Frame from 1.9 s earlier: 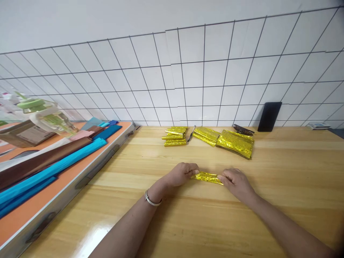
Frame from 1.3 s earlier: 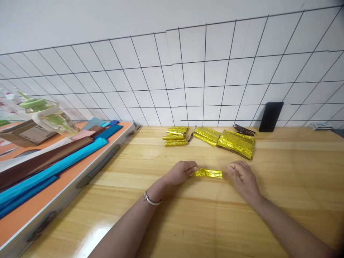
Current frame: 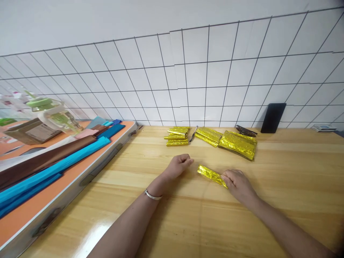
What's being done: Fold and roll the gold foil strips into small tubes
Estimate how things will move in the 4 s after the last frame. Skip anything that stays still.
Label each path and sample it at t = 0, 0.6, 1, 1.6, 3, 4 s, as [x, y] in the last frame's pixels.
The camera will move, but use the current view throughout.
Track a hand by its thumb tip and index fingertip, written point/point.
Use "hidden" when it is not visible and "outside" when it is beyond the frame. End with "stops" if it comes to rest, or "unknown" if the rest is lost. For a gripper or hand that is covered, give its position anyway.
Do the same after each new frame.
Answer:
folded gold foil strip: [212, 176] [216, 186] [212, 178] [209, 178] [197, 150] [206, 169]
left hand: [194, 160]/[187, 166] [213, 180]/[212, 181] [203, 171]/[201, 172] [200, 170]/[199, 174] [187, 153]/[187, 159] [201, 165]/[200, 169]

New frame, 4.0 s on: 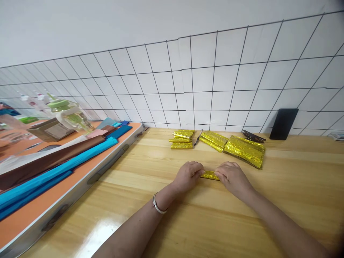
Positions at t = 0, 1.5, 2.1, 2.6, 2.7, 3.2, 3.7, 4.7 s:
folded gold foil strip: [210, 176] [208, 172] [208, 169] [207, 168] [209, 168] [208, 169] [207, 177] [207, 175]
left hand: [204, 171]/[204, 176] [195, 165]/[193, 168] [193, 162]/[194, 163] [193, 162]/[194, 164] [193, 162]/[194, 164] [194, 162]/[193, 165] [205, 173]/[203, 174] [200, 170]/[199, 173]
right hand: [217, 172]/[216, 176] [222, 170]/[227, 176] [222, 169]/[224, 172] [222, 168]/[223, 169] [221, 169]/[223, 169] [223, 168]/[224, 172] [215, 174]/[215, 178] [216, 174]/[218, 179]

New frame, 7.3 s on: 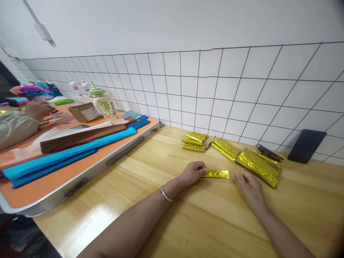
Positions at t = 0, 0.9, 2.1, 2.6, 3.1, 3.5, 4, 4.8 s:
folded gold foil strip: [216, 173] [218, 189] [217, 185] [216, 184] [216, 184] [214, 185] [216, 184] [214, 181]
left hand: [208, 170]/[206, 173] [218, 184]/[219, 186] [205, 177]/[205, 179] [203, 176]/[200, 171] [205, 176]/[202, 175] [206, 177]/[208, 175] [204, 182]/[207, 173] [207, 171]/[207, 174]
right hand: [238, 175]/[237, 180] [223, 186]/[221, 188] [231, 185]/[232, 190] [232, 185]/[232, 190] [231, 185]/[236, 191] [231, 182]/[230, 186] [227, 191]/[226, 179] [229, 183]/[225, 182]

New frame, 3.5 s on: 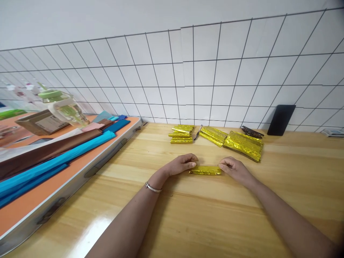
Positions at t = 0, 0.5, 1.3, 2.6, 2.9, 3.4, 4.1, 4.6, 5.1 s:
folded gold foil strip: [205, 171] [207, 170] [205, 167] [207, 162] [207, 161] [209, 161] [209, 162] [209, 167] [209, 168]
left hand: [196, 165]/[198, 163] [195, 170]/[197, 161] [197, 160]/[198, 162] [195, 154]/[198, 160] [196, 154]/[200, 157] [198, 159]/[201, 158] [202, 164]/[203, 159] [208, 168]/[210, 167] [207, 166]/[207, 167]
right hand: [220, 165]/[220, 168] [218, 173]/[215, 163] [218, 166]/[215, 165] [222, 162]/[220, 160] [223, 161]/[220, 159] [222, 163]/[218, 162] [220, 166]/[216, 162] [216, 170]/[212, 168] [216, 168]/[213, 169]

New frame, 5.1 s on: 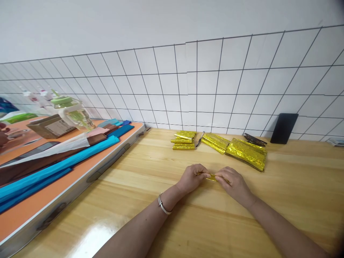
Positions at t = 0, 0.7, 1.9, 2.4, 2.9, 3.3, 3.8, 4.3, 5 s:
folded gold foil strip: [212, 177] [212, 174] [213, 182] [214, 183] [213, 181] [212, 178] [213, 179] [215, 185] [218, 194]
left hand: [210, 174]/[209, 176] [203, 168]/[204, 167] [200, 173]/[196, 172] [201, 174]/[196, 172] [200, 172]/[196, 172] [200, 171]/[196, 171] [203, 175]/[201, 176] [206, 182]/[206, 183] [215, 194]/[215, 195]
right hand: [218, 177]/[216, 178] [224, 172]/[220, 171] [229, 181]/[228, 177] [229, 181]/[228, 176] [229, 180]/[227, 177] [229, 180]/[227, 174] [228, 180]/[227, 175] [226, 185]/[223, 181] [224, 194]/[220, 196]

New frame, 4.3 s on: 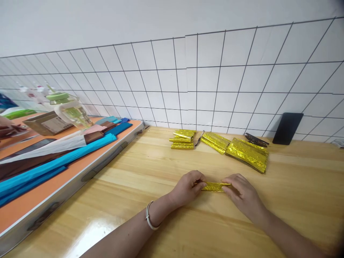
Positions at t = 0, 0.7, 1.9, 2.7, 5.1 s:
folded gold foil strip: [214, 187] [216, 198] [213, 186] [214, 182] [211, 178]
left hand: [205, 184]/[205, 185] [213, 197]/[214, 198] [204, 180]/[201, 183] [198, 173]/[201, 168] [196, 169]/[198, 167]
right hand: [226, 188]/[223, 183] [224, 198]/[219, 199] [228, 186]/[228, 188] [231, 181]/[232, 186] unknown

